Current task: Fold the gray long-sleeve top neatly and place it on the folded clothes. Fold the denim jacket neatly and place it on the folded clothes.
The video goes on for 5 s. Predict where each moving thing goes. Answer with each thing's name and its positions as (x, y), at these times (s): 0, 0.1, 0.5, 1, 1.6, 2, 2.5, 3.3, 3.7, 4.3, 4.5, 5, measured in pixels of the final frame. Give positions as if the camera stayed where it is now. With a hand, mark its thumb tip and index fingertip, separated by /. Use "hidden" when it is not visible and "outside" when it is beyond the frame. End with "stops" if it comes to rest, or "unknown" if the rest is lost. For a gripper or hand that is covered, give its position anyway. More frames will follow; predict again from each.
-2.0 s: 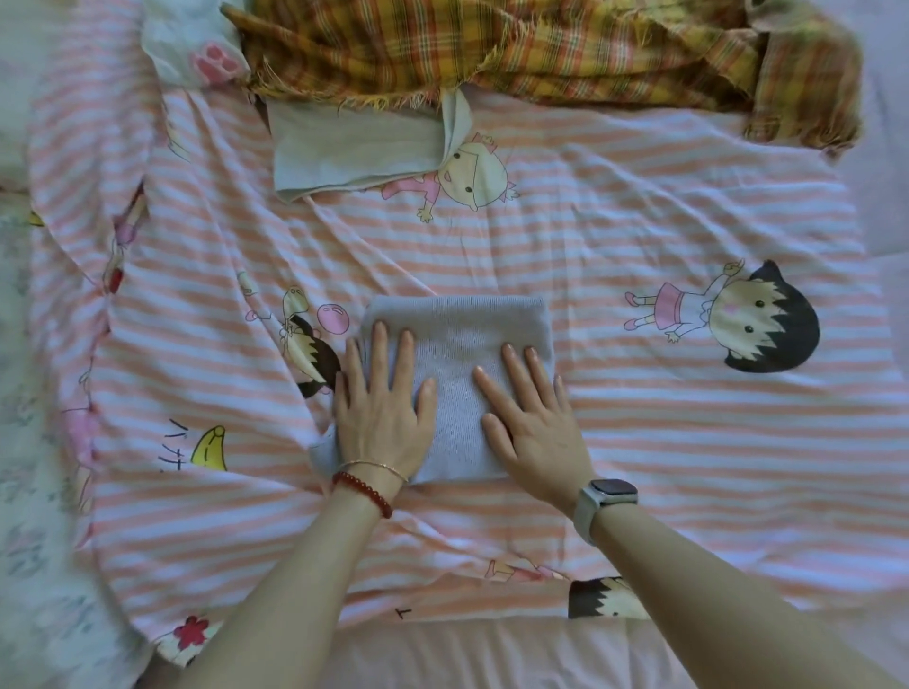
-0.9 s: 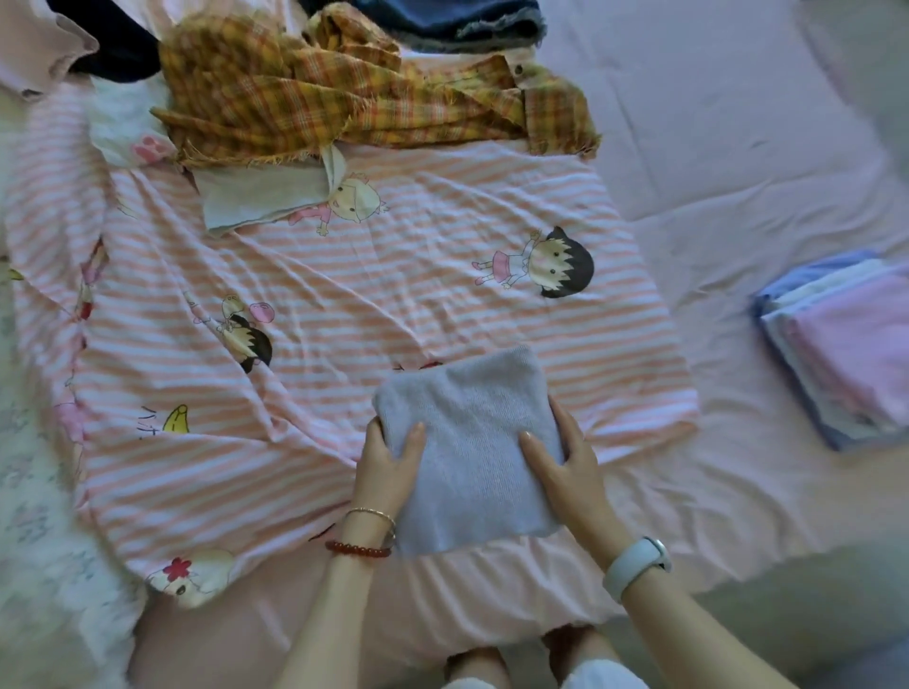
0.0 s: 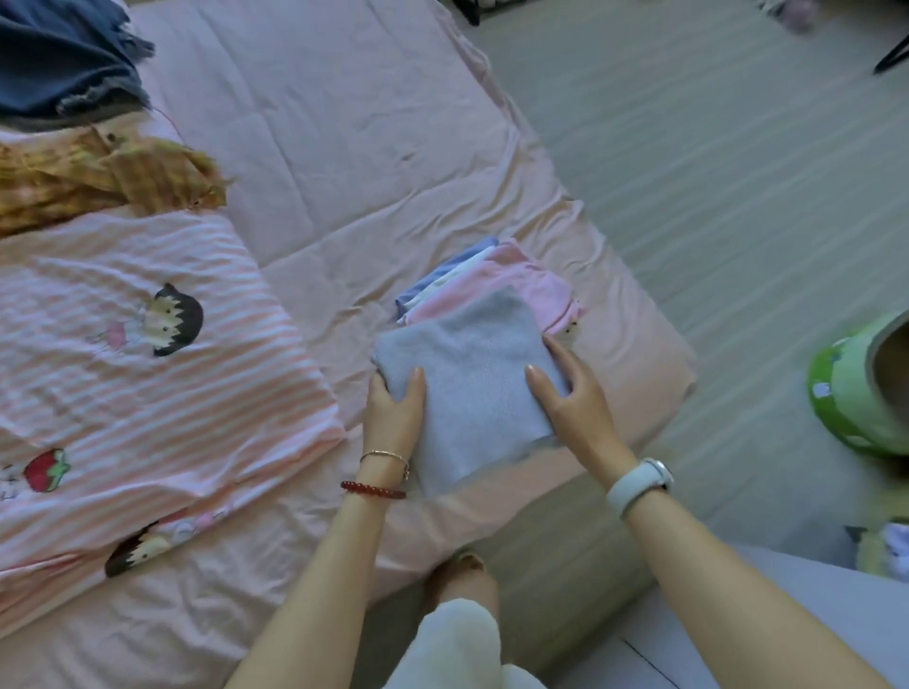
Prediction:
gray long-sleeve top: (466, 388) (472, 340) (489, 308) (482, 296) stops
left hand: (418, 367)/(401, 364) (436, 322)/(408, 326) (473, 318)/(422, 297) (491, 319)/(461, 306) (486, 314)/(458, 298) (528, 189)/(504, 164) (826, 170)/(798, 151) outside outside outside outside outside
right hand: (524, 368)/(536, 334) (525, 314)/(534, 285) (532, 300)/(521, 269) (518, 304)/(499, 290) (513, 299)/(494, 274) (655, 203)/(637, 190) outside outside outside outside outside outside

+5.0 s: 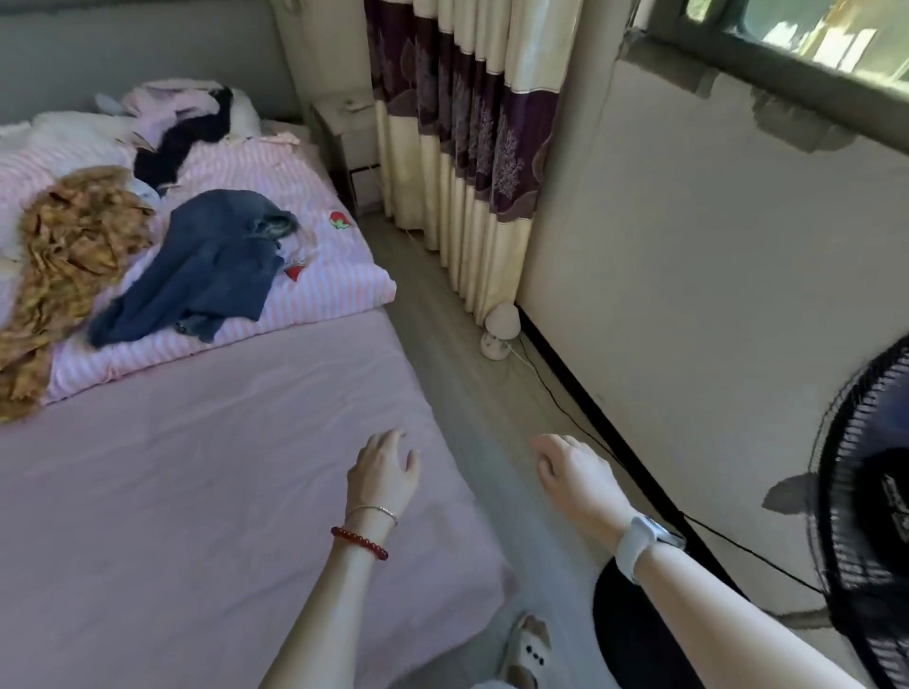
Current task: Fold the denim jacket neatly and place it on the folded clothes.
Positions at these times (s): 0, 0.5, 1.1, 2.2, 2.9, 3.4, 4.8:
blue denim jacket: (210, 264) (210, 264) (210, 264) (206, 256) (203, 227) (226, 318) (226, 487)
left hand: (411, 446)/(403, 425) (416, 377)/(404, 364) (321, 262)/(309, 260) (211, 242)/(206, 242) (115, 172)/(102, 161) (137, 343)/(113, 346) (338, 576)/(336, 623)
right hand: (550, 452)/(549, 463) (533, 349)/(537, 355) (400, 224)/(392, 230) (243, 212)/(241, 217) (131, 78)/(115, 89) (59, 206)/(47, 215) (318, 429)/(304, 448)

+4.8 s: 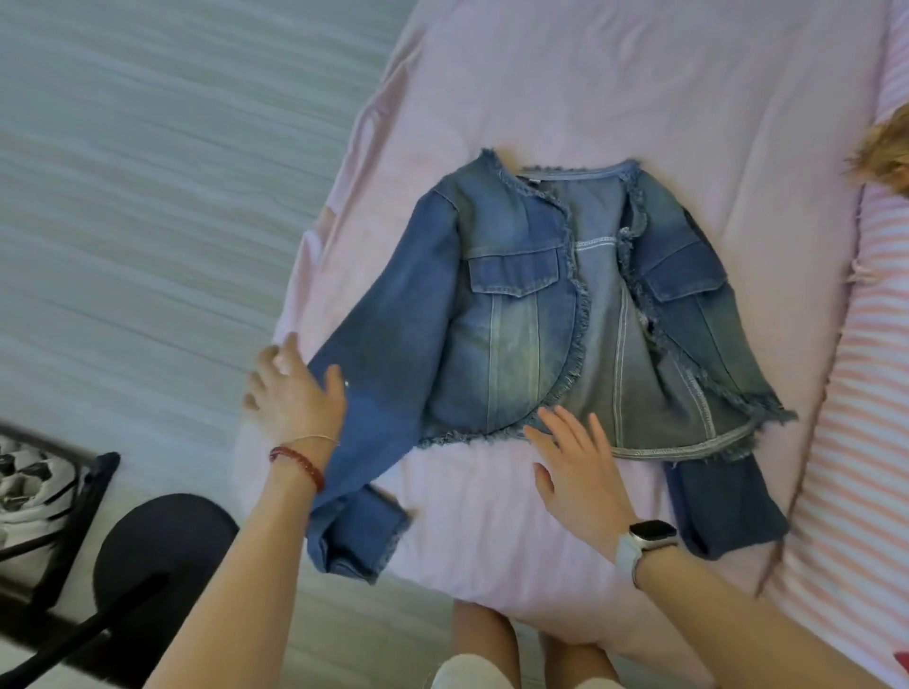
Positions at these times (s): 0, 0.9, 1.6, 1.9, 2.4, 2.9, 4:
blue denim jacket: (554, 320) (560, 313) (560, 313) (550, 315) (597, 309) (547, 308) (564, 315)
left hand: (329, 371)/(291, 340) (404, 454)/(415, 406) (445, 461)/(438, 429) (612, 435)/(609, 390) (533, 315)/(571, 336) (574, 362)/(565, 372) (610, 443)/(596, 404)
right hand: (538, 467)/(529, 431) (569, 474)/(554, 430) (641, 458)/(622, 429) (716, 400)/(724, 361) (686, 347)/(661, 341) (686, 437)/(749, 393) (675, 480)/(684, 424)

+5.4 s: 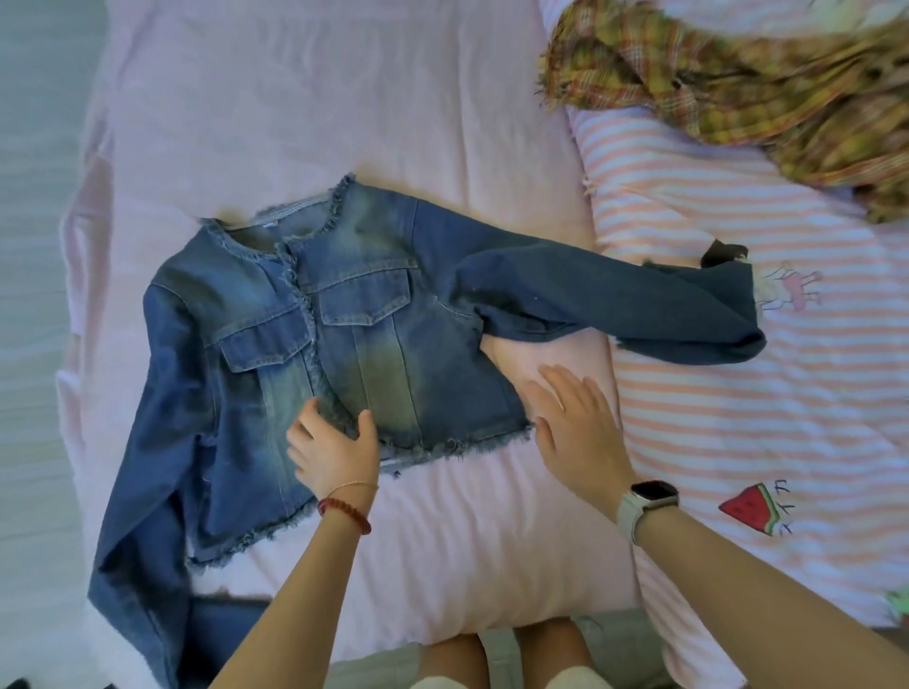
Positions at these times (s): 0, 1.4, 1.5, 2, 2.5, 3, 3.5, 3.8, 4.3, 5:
blue denim jacket: (327, 348) (493, 277) (520, 259) (504, 266) (526, 264) (589, 262) (320, 343) (323, 344) (337, 335) (353, 317)
left hand: (366, 417)/(319, 405) (728, 214)/(729, 218) (743, 191)/(750, 197) (737, 246)/(743, 190) (714, 277)/(714, 231) (659, 250)/(636, 238) (164, 368)/(192, 364) (274, 339)/(269, 328) (452, 225)/(447, 216) (457, 195)/(445, 181)
right hand: (542, 417)/(529, 379) (881, 259)/(871, 257) outside (901, 258)/outside (849, 277)/(828, 284) outside/(870, 182) (304, 354)/(278, 322) (439, 334)/(424, 316) (539, 317)/(536, 284) (551, 345)/(538, 308)

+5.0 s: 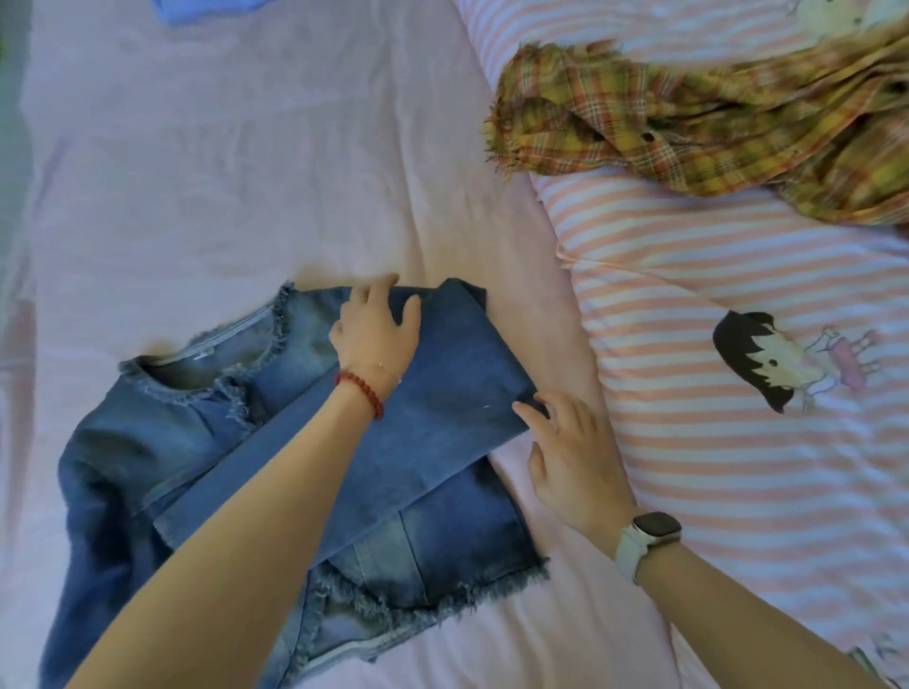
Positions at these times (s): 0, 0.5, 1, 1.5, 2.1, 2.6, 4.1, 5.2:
blue denim jacket: (291, 476) (278, 495) (253, 516) (121, 636) (145, 611) (74, 670) (197, 567) (235, 512)
left hand: (410, 297)/(395, 278) (207, 474)/(205, 478) (68, 644)/(24, 633) outside outside outside (78, 498)/(92, 521) (29, 518)/(53, 528)
right hand: (547, 462)/(526, 416) (392, 573)/(362, 524) (219, 640)/(186, 593) outside outside outside (469, 389)/(458, 391) (453, 456)/(430, 403)

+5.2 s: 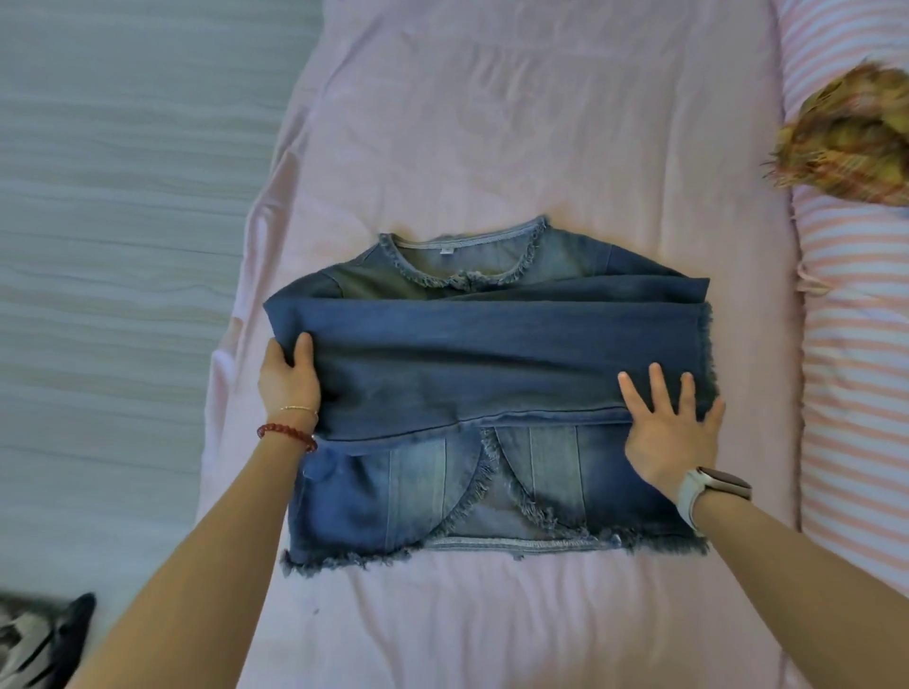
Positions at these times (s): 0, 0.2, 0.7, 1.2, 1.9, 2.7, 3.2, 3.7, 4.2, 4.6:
blue denim jacket: (483, 391) (485, 390) (482, 390) (464, 402) (470, 399) (482, 387) (530, 394) (596, 382) stops
left hand: (299, 334)/(304, 349) (316, 372)/(310, 381) (295, 486)/(283, 479) (299, 450)/(300, 432) (316, 454)/(307, 479) (381, 519)/(381, 504) (510, 536)/(519, 508) (699, 519)/(688, 476) (602, 484)/(583, 417) (577, 502)/(573, 446)
right hand: (635, 420)/(627, 367) (562, 417)/(558, 363) (339, 393)/(332, 364) (300, 285)/(312, 281) (340, 344)/(308, 310) (318, 408)/(355, 373) (498, 340)/(506, 320) (666, 331)/(680, 277) (697, 371)/(694, 354) (656, 423)/(645, 377)

